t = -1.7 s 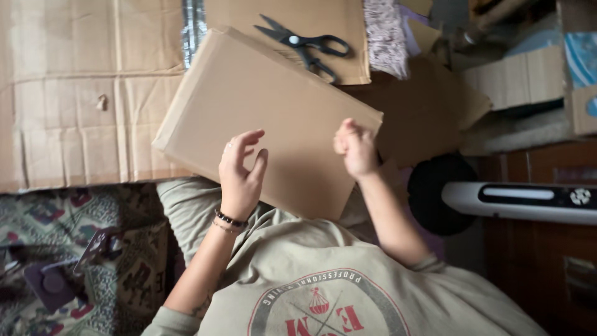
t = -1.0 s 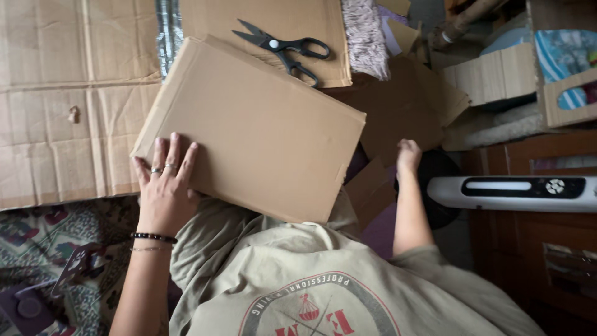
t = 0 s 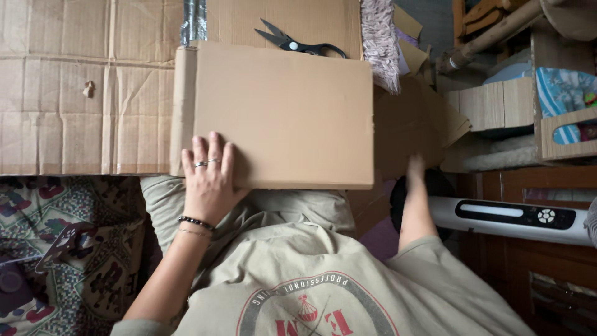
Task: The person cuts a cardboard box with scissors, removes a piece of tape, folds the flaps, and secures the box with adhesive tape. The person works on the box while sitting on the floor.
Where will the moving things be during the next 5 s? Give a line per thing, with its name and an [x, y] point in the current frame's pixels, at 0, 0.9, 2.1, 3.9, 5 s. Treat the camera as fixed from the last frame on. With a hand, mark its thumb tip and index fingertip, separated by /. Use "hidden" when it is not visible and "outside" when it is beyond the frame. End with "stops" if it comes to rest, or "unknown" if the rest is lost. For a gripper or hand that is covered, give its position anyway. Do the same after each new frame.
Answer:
black scissors: [298, 46] [298, 46] [298, 46] outside [309, 3]
left hand: [246, 191]/[228, 143] [200, 186]/[199, 178] [197, 168]/[196, 172] [187, 173]/[177, 180] [192, 170]/[183, 170]
right hand: [412, 147]/[416, 143] [293, 124]/[301, 74] [255, 179]/[210, 164] outside [355, 92]/[358, 90]

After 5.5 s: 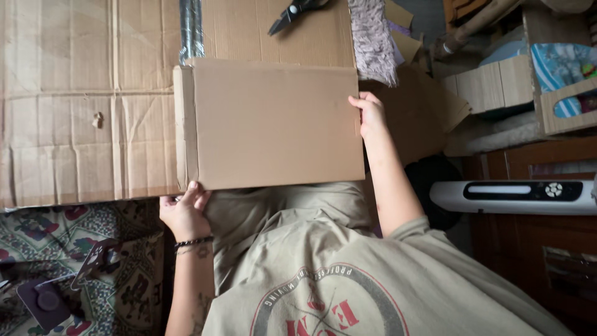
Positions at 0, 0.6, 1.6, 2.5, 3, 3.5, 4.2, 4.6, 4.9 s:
left hand: [193, 182]/[182, 182] [194, 184]/[184, 185] [205, 178]/[213, 143] [249, 159]/[218, 130] [253, 153]/[224, 133] [256, 140]/[240, 99] [234, 109]/[196, 75] [235, 106]/[211, 72] [232, 108]/[207, 74]
right hand: [351, 97]/[354, 95] [351, 95]/[354, 95] [350, 97]/[354, 93] [347, 92]/[352, 90] [351, 97]/[356, 95] [353, 87]/[351, 92] [347, 90]/[347, 95] [310, 98]/[318, 69] [299, 100]/[306, 68]

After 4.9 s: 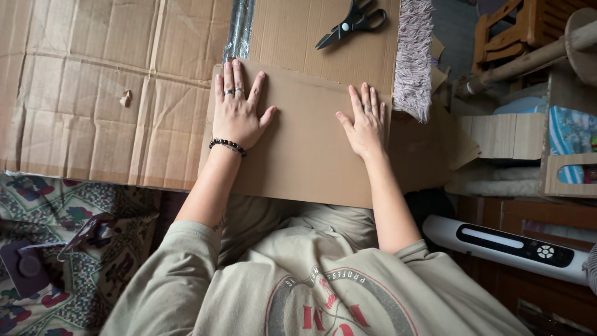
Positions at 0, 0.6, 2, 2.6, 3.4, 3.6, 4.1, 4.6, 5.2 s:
yellowish roll of clear tape: hidden outside outside [301, 40] [317, 38] [314, 46] [318, 53] stops
left hand: [275, 107]/[260, 69] [266, 110]/[247, 78] outside [289, 60]/[292, 55] [298, 62]/[291, 44] [305, 67]/[304, 55] [295, 65]/[298, 67] [317, 77]/[306, 75] [294, 73]/[287, 80]
right hand: [338, 114]/[353, 85] [295, 120]/[298, 93] [302, 122]/[311, 95] [308, 101]/[308, 84] [311, 69]/[315, 69] [311, 70]/[315, 74] [328, 70]/[326, 73] [320, 74]/[321, 77] [330, 72]/[323, 72]

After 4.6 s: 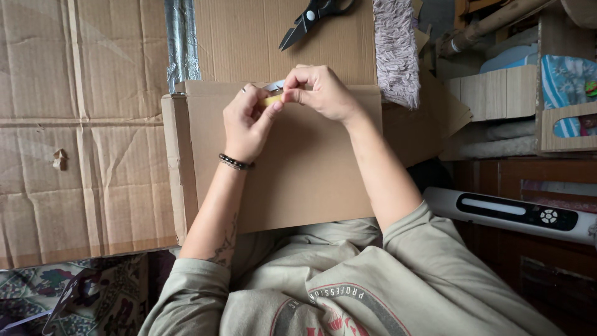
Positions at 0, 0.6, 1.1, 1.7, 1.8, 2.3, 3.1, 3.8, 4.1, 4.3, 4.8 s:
yellowish roll of clear tape: [271, 93] [267, 100] [266, 95] [269, 96] [269, 93] [267, 82] [259, 76] [255, 74] [238, 61] [226, 55] [199, 42]
left hand: [279, 101]/[266, 100] [251, 102]/[245, 110] [264, 98]/[261, 100] [265, 101]/[261, 106] [269, 103]/[264, 109] [276, 106]/[266, 110] [248, 103]/[243, 55] [226, 76]/[225, 58] [241, 71]/[229, 65] [244, 77]/[221, 76] [246, 75]/[220, 80]
right hand: [282, 94]/[285, 96] [293, 95]/[284, 95] [275, 96]/[275, 99] [286, 91]/[285, 93] [285, 88]/[285, 83] [294, 81]/[296, 76] [309, 94]/[305, 86] [300, 86]/[300, 76] [296, 89]/[298, 79] stops

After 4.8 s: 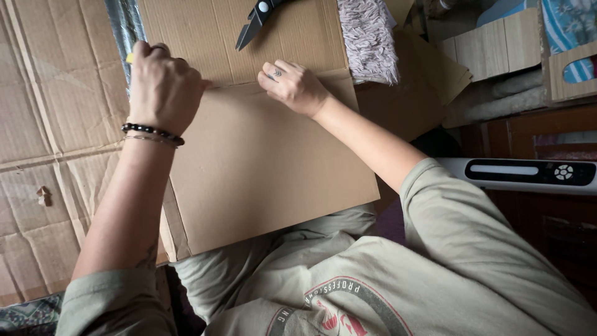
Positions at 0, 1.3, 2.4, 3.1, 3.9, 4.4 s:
yellowish roll of clear tape: [136, 62] [144, 63] [143, 71] [138, 77] [131, 91] [171, 107]
left hand: [209, 82]/[183, 92] [209, 86]/[183, 91] [207, 92]/[185, 87] [199, 84]/[186, 89] [184, 89]/[183, 97] [176, 137]/[147, 93]
right hand: [268, 87]/[264, 79] [271, 89]/[266, 85] [272, 90]/[269, 89] [342, 69]/[351, 59] [258, 81]/[271, 69] [261, 86]/[252, 90]

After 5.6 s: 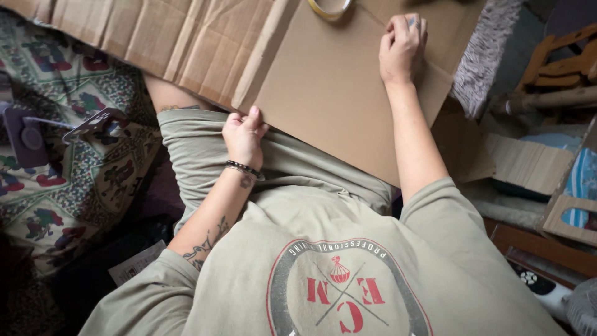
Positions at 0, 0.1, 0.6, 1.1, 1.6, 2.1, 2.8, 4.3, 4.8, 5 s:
flat rectangular cardboard panel: [347, 79] [350, 81] [360, 86] [340, 92] [336, 93] [334, 92] [330, 91] [344, 97] stops
left hand: [255, 107]/[252, 112] [256, 108]/[253, 114] [257, 110]/[251, 117] [254, 115]/[248, 118] [254, 117]/[250, 117] [252, 112]/[251, 116] [253, 116]/[245, 118] [378, 70]/[399, 46] [379, 64]/[387, 29] [378, 63]/[383, 27]
right hand: [393, 33]/[391, 30] [395, 32]/[393, 29] [404, 29]/[401, 22] [452, 90]/[465, 95] [444, 91]/[452, 91] [445, 92]/[454, 86] [414, 78]/[427, 55] [387, 75]/[395, 52] [387, 71]/[399, 48] [385, 70]/[400, 44]

